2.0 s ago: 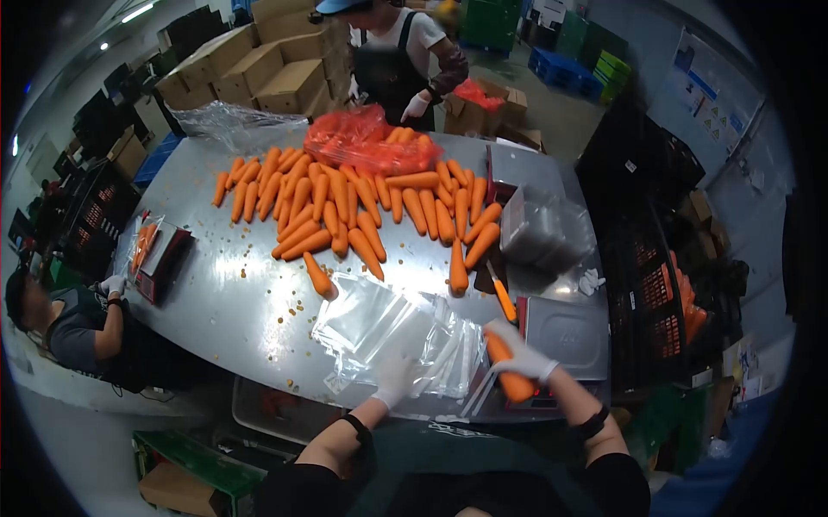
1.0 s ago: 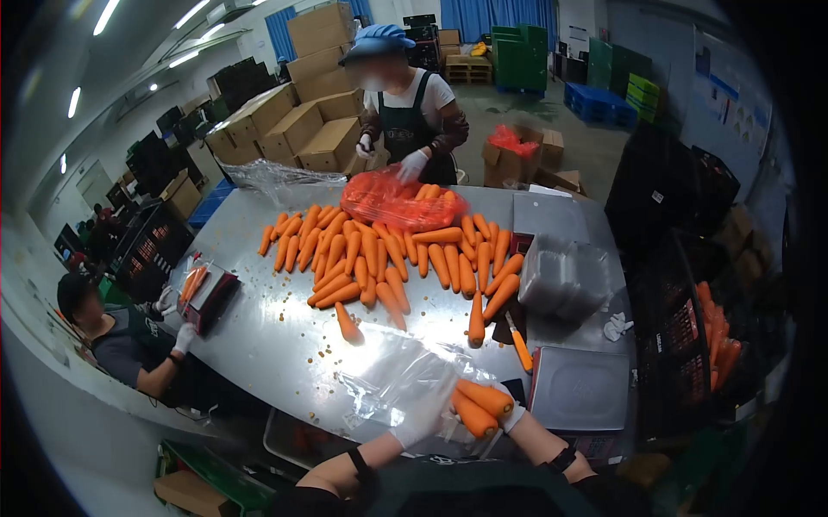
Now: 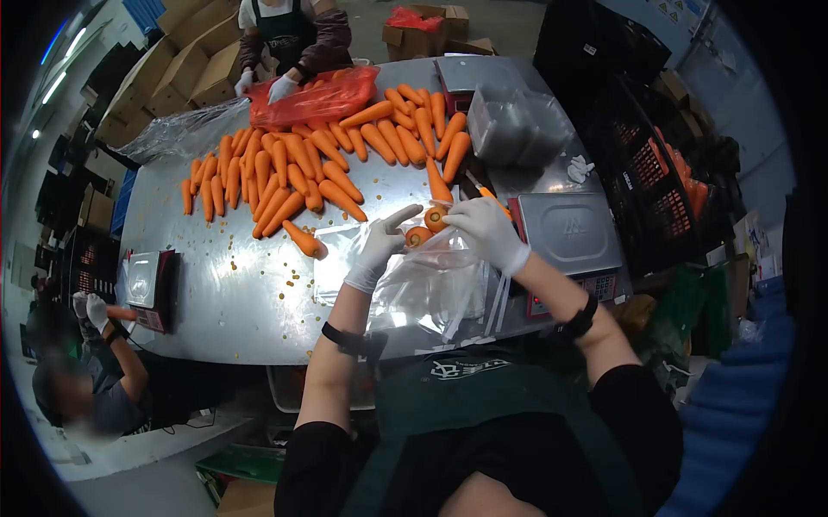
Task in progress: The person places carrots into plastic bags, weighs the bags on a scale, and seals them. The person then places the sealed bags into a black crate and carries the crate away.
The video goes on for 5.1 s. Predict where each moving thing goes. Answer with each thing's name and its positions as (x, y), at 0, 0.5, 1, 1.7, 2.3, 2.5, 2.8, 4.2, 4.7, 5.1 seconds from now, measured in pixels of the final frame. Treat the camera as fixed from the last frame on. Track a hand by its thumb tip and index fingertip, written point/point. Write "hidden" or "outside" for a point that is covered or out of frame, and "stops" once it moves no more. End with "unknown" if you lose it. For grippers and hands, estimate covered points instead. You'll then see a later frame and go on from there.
pair of carrots: (426, 227) (437, 233) (443, 243) (442, 230) (431, 227) (488, 225) (577, 192) (581, 222) (575, 235) (578, 224)
clear plastic bag: (424, 252) (441, 249) (447, 253) (447, 239) (450, 217) (505, 214) (598, 201) (571, 228) (574, 229) (574, 221)
left hand: (407, 244)/(419, 211) (420, 235)/(431, 208) (429, 244)/(444, 220) (421, 216)/(433, 191) (440, 174)/(473, 144) (487, 148)/(502, 127) (571, 188)/(584, 165) (531, 287)/(527, 276) (535, 243)/(530, 255) (530, 231)/(524, 234)
right hand: (460, 236)/(446, 222) (447, 294)/(435, 269) (451, 298)/(454, 266) (469, 338)/(452, 321) (471, 223)/(473, 203) (524, 207)/(533, 208) (607, 218)/(613, 217) (587, 357)/(583, 350) (597, 250)/(596, 261) (563, 262)/(567, 237)

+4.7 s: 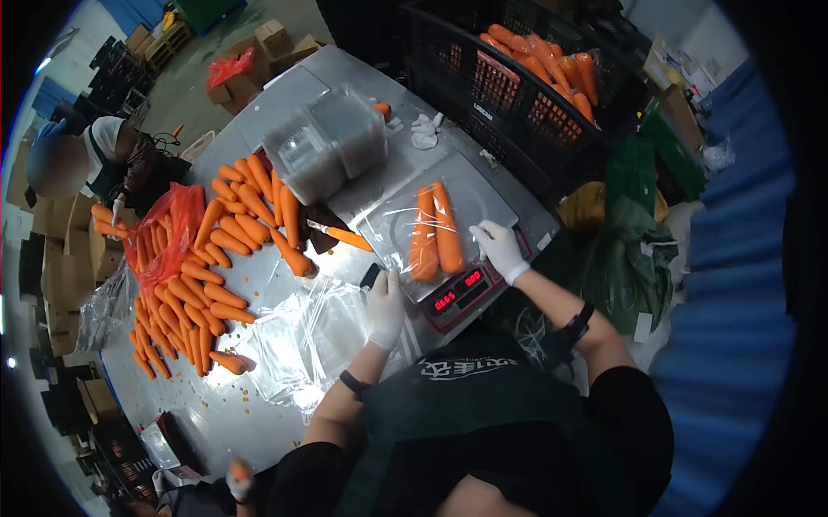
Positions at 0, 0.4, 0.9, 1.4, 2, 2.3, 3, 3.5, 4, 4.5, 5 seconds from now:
pair of carrots: (435, 233) (428, 225) (448, 247) (606, 52) (590, 94) stops
clear plastic bag: (424, 233) (417, 231) (444, 245) (606, 45) (593, 91) stops
carrot: (230, 242) (230, 242) (230, 242) (230, 242) (230, 242) (230, 242) (230, 242) (233, 241) (278, 295) (321, 269) (364, 244)
carrot: (225, 296) (225, 296) (225, 296) (225, 296) (225, 296) (225, 296) (225, 296) (225, 296) (225, 296) (221, 292) (333, 283)
left hand: (392, 272)/(396, 284) (381, 262)/(380, 264) (440, 272)/(428, 240) (672, 171)/(657, 157) (672, 255)/(782, 303) (329, 512)/(296, 516) (240, 256)/(233, 257) (249, 242)/(250, 247) (273, 311)/(288, 310) (241, 304)/(242, 296) (295, 261)/(311, 263)
right hand: (470, 232)/(476, 243) (424, 284)/(413, 257) (466, 224)/(450, 196) (610, 55)/(604, 48) (558, 128)/(538, 120) (380, 293)/(367, 280) (298, 293)/(289, 284) (275, 297)/(271, 295) (272, 279)/(252, 275) (321, 291)/(324, 277) (362, 262)/(359, 226)

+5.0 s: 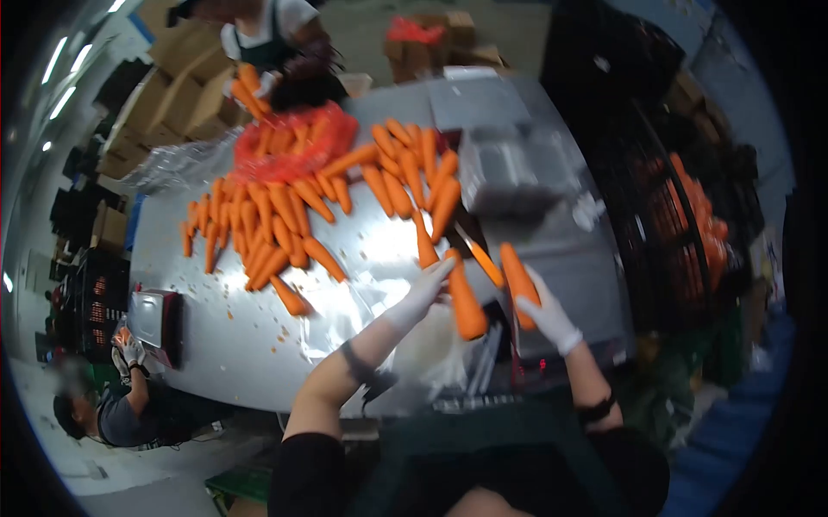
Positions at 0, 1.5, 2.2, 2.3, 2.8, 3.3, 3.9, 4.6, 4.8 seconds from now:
carrot: (520, 284) (535, 277) (479, 370) (485, 352) (471, 344) (468, 338) (572, 271) stops
carrot: (464, 297) (524, 299) (468, 387) (471, 369) (455, 367) (439, 343) (556, 272) stops
clear plastic bag: hidden (427, 345) (430, 343) (431, 345) (417, 358) (456, 359) (568, 301) (570, 308) (571, 313)
left hand: (450, 259)/(455, 268) (427, 361)/(428, 358) (430, 375)/(436, 346) (431, 380)/(434, 348) (437, 386)/(440, 345) (447, 331)/(479, 306) (536, 352)/(519, 323) (536, 369)/(547, 377) (539, 362)/(550, 365)
right hand: (517, 300)/(525, 267) (514, 316)/(508, 272) (479, 367)/(449, 361) (484, 351)/(455, 357) (475, 338)/(449, 342) (496, 342)/(494, 337) (583, 360)/(589, 352) (547, 382)/(553, 378) (540, 394)/(545, 392)

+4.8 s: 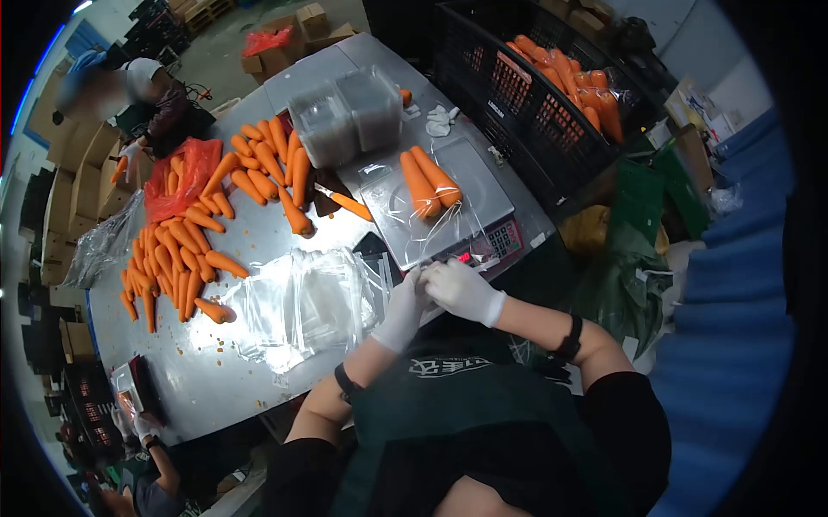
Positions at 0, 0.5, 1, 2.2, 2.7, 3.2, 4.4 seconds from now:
carrot: (436, 177) (436, 180) (429, 215) (512, 54) hidden hidden hidden
carrot: (419, 186) (417, 189) (415, 232) (503, 62) hidden hidden hidden
clear plastic bag: (424, 207) (420, 206) (417, 218) (512, 49) hidden hidden hidden
carrot: (295, 212) (295, 212) (295, 212) (295, 212) (295, 212) (295, 212) (314, 207)
carrot: (226, 264) (226, 264) (226, 264) (226, 264) (226, 264) (226, 264) (283, 260)
left hand: (416, 267)/(437, 268) (406, 264)/(407, 247) (382, 256)/(393, 269) (430, 222)/(438, 222) (427, 218)/(436, 213) (289, 300)/(285, 291) (280, 287)/(275, 255)
right hand: (431, 298)/(435, 293) (474, 246)/(466, 234) (437, 252)/(427, 232) (528, 46)/(524, 50) (465, 175)/(448, 175) (332, 307)/(317, 296) (335, 192)/(322, 204)

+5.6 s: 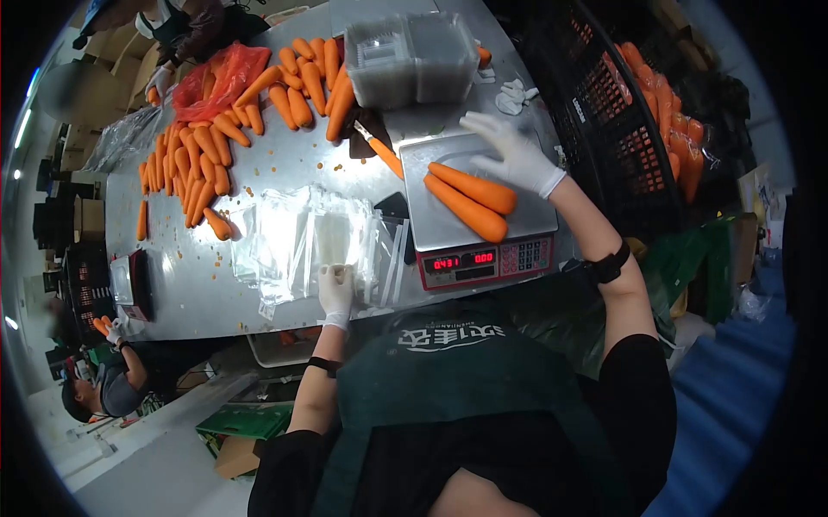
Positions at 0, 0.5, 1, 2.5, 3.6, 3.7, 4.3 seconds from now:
carrot: (475, 189) (390, 265) (371, 277) (258, 211) (517, 167) stops
carrot: (466, 208) (378, 274) (362, 282) (248, 222) (493, 168) stops
clear plastic bag: (334, 243) (334, 244) (328, 249) (268, 222) (477, 185) (477, 190) (477, 192)
left hand: (349, 272)/(343, 269) (346, 275)/(341, 269) (317, 275)/(316, 260) (230, 225)/(245, 191) (430, 248)/(435, 220) (438, 263)/(433, 242) (447, 267)/(465, 287)
right hand: (476, 160)/(468, 124) (382, 289)/(352, 245) (352, 283)/(347, 257) (290, 199)/(271, 190) (524, 275)/(526, 277) (502, 300)/(498, 296) (452, 283)/(460, 279)

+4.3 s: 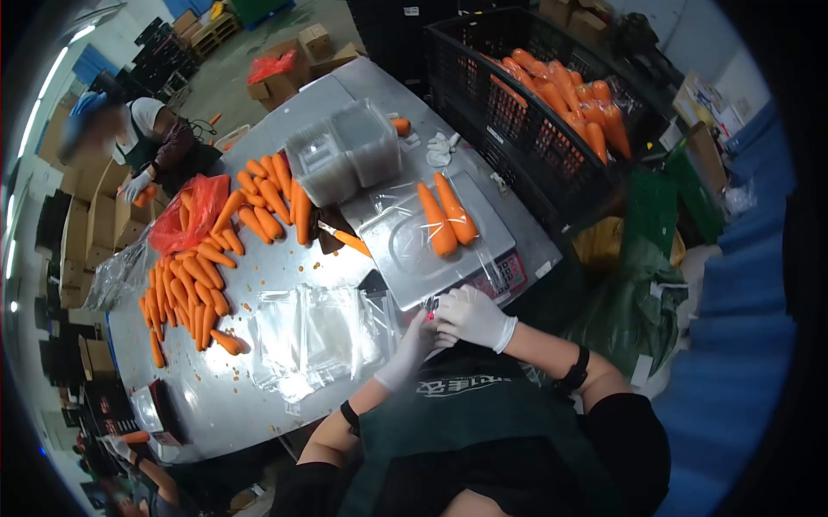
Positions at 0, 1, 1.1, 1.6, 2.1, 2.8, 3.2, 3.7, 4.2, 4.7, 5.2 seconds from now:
carrot: (455, 209) (457, 233) (455, 238) (437, 226) (445, 268) (526, 52) hidden hidden hidden hidden hidden
carrot: (436, 220) (438, 244) (437, 250) (422, 244) (422, 263) (510, 64) hidden hidden hidden hidden hidden
clear plastic bag: (433, 242) (436, 242) (435, 247) (417, 249) (429, 268) (506, 61) hidden hidden hidden hidden hidden
pair of carrots: hidden hidden hidden hidden hidden hidden hidden (220, 248) (220, 248) (217, 246) (228, 267)
left hand: (430, 312)/(453, 323) (415, 278)/(423, 284) (413, 278)/(425, 291) (396, 282)/(384, 270) (418, 285)/(416, 250) (471, 250)/(473, 247) (457, 271)/(458, 266) (338, 333)/(338, 326) (240, 255)/(241, 252) (241, 249)/(227, 256) (235, 284)/(242, 291)
right hand: (437, 322)/(443, 316) (479, 236)/(481, 245) (473, 241)/(477, 250) (433, 284)/(420, 254) (442, 265)/(427, 235) (525, 60)/(526, 55) (526, 69)/(511, 64) (425, 251)/(419, 218) (347, 357)/(335, 345) (346, 338)/(340, 328) (305, 310)/(292, 297)

